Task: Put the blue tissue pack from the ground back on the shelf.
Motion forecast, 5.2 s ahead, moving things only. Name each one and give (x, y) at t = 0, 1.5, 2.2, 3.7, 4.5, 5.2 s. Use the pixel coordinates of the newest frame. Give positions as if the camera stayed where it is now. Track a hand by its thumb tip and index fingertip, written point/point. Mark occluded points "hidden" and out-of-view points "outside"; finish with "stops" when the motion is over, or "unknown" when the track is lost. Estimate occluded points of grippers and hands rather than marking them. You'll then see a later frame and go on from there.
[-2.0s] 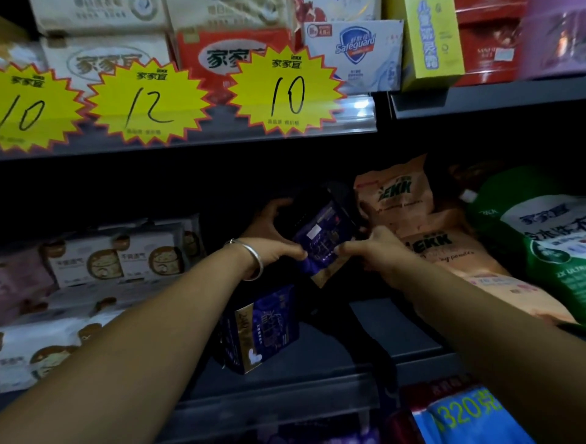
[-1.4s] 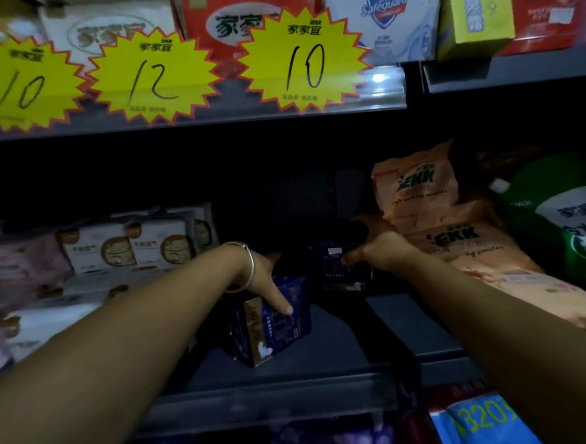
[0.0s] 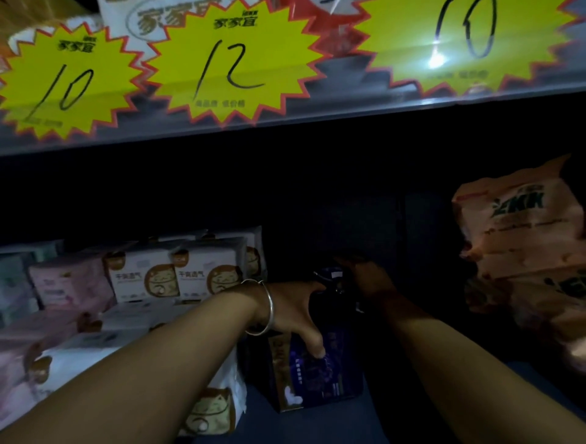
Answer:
dark blue tissue pack: (316, 366) (368, 337) (355, 316) (337, 303) (343, 323) (343, 323)
left hand: (324, 351)/(329, 287) (342, 272)/(338, 291) (346, 311)/(319, 277) (316, 340)/(309, 313) outside outside
right hand: (339, 283)/(332, 252) (391, 308)/(376, 323) (374, 282)/(385, 268) (348, 318)/(355, 266) outside outside

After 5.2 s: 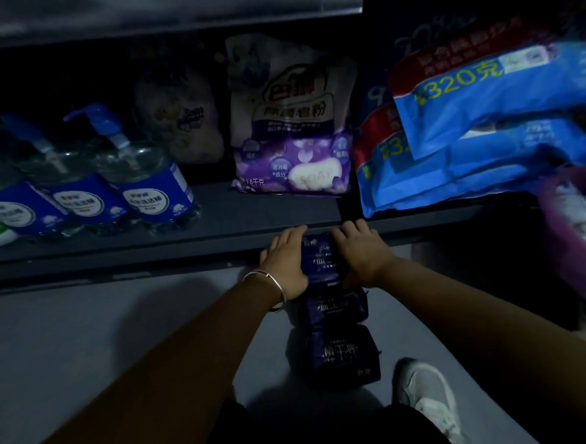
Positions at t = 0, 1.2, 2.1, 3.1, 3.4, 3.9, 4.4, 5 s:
dark blue tissue pack: (321, 259) (388, 280) hidden outside outside outside outside outside
dark blue tissue pack: (343, 355) (379, 366) hidden outside outside hidden hidden hidden
left hand: (304, 273)/(304, 221) (340, 386)/(347, 331) outside outside outside outside unknown
right hand: (341, 283)/(332, 226) (393, 299)/(392, 240) outside outside outside outside outside outside

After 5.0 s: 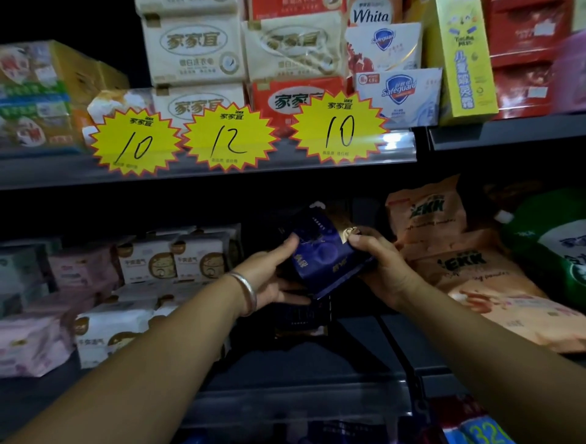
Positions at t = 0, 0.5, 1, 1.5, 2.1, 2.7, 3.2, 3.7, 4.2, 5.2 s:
dark blue tissue pack: (322, 250) (314, 252) (318, 224) (294, 233) (295, 232) (298, 237) stops
left hand: (301, 241)/(311, 253) (305, 247)/(295, 217) (284, 227)/(265, 223) (265, 259)/(263, 254) (266, 263)/(271, 258) (295, 411)/(302, 371) outside outside outside outside
right hand: (350, 242)/(342, 234) (330, 247)/(338, 214) (326, 225)/(327, 227) (301, 236)/(305, 229) (309, 236)/(319, 234) (383, 433)/(367, 397) outside outside outside outside

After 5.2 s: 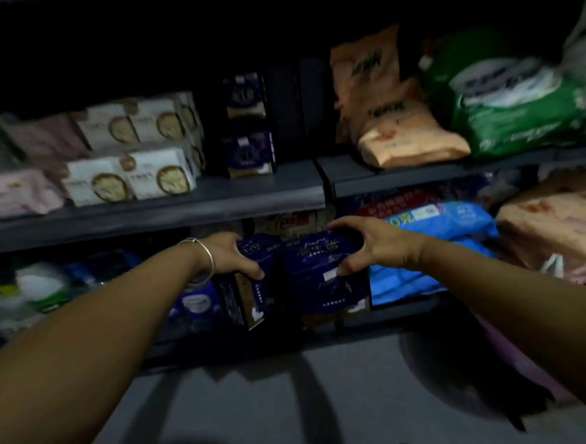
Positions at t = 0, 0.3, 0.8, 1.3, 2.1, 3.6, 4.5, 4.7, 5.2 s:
dark blue tissue pack: (256, 279) (210, 209) (198, 149) (209, 129) (199, 83) (241, 86) (239, 78) (240, 85) (239, 91)
dark blue tissue pack: (327, 276) (288, 187) (257, 117) (266, 108) (238, 152) (243, 163) stops
left hand: (266, 279)/(249, 252) (232, 196)/(219, 179) (216, 134)/(204, 109) (203, 121)/(196, 87) (202, 81)/(177, 43) (227, 93)/(226, 78) (233, 107)/(219, 50) (220, 101)/(226, 64) (220, 103)/(217, 80)
right hand: (341, 273)/(327, 234) (306, 183)/(302, 143) (278, 105)/(291, 93) (279, 94)/(298, 82) (247, 146)/(260, 125) (254, 75)/(253, 72) (257, 41)/(241, 75) (251, 65)/(247, 82) (245, 88)/(258, 73)

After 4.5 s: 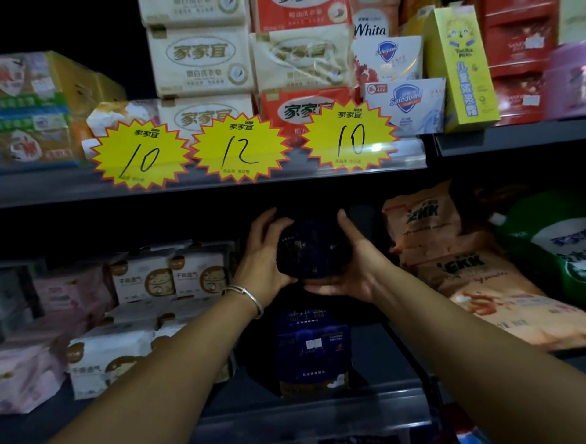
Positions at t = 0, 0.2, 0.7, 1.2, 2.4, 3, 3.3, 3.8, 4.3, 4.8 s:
dark blue tissue pack: (313, 247) (314, 255) (308, 256) (307, 244) (296, 249) (293, 252) (297, 255) stops
left hand: (301, 275)/(293, 219) (288, 272)/(301, 234) (284, 268)/(280, 240) (302, 253)/(282, 228) (276, 267)/(267, 260) (276, 269)/(275, 274) (285, 297)/(281, 305) (282, 289)/(283, 305) (185, 332)/(198, 311) (99, 342)/(117, 313)
right hand: (337, 212)/(311, 240) (326, 233)/(315, 243) (318, 256)/(324, 232) (312, 256)/(316, 240) (309, 264)/(324, 236) (310, 256)/(310, 212) (290, 309)/(293, 294) (281, 320)/(296, 293) (205, 341)/(224, 317) (179, 358)/(177, 304)

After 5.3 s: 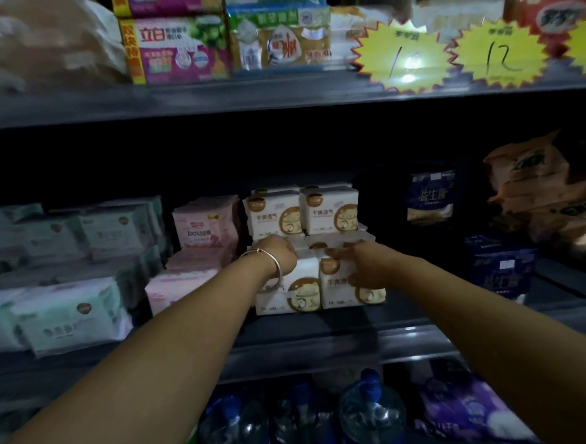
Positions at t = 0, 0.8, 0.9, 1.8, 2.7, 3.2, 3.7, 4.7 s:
left hand: (284, 257)/(290, 255) (275, 221)/(254, 197) (274, 220)/(254, 195) (263, 208)/(261, 190) (277, 247)/(273, 248) (305, 269)/(281, 260) (291, 267)/(276, 248) (163, 304)/(171, 275)
right hand: (343, 273)/(324, 246) (321, 226)/(319, 203) (321, 228)/(318, 204) (316, 226)/(312, 207) (320, 245)/(324, 242) (332, 278)/(320, 241) (334, 272)/(322, 240) (195, 301)/(206, 269)

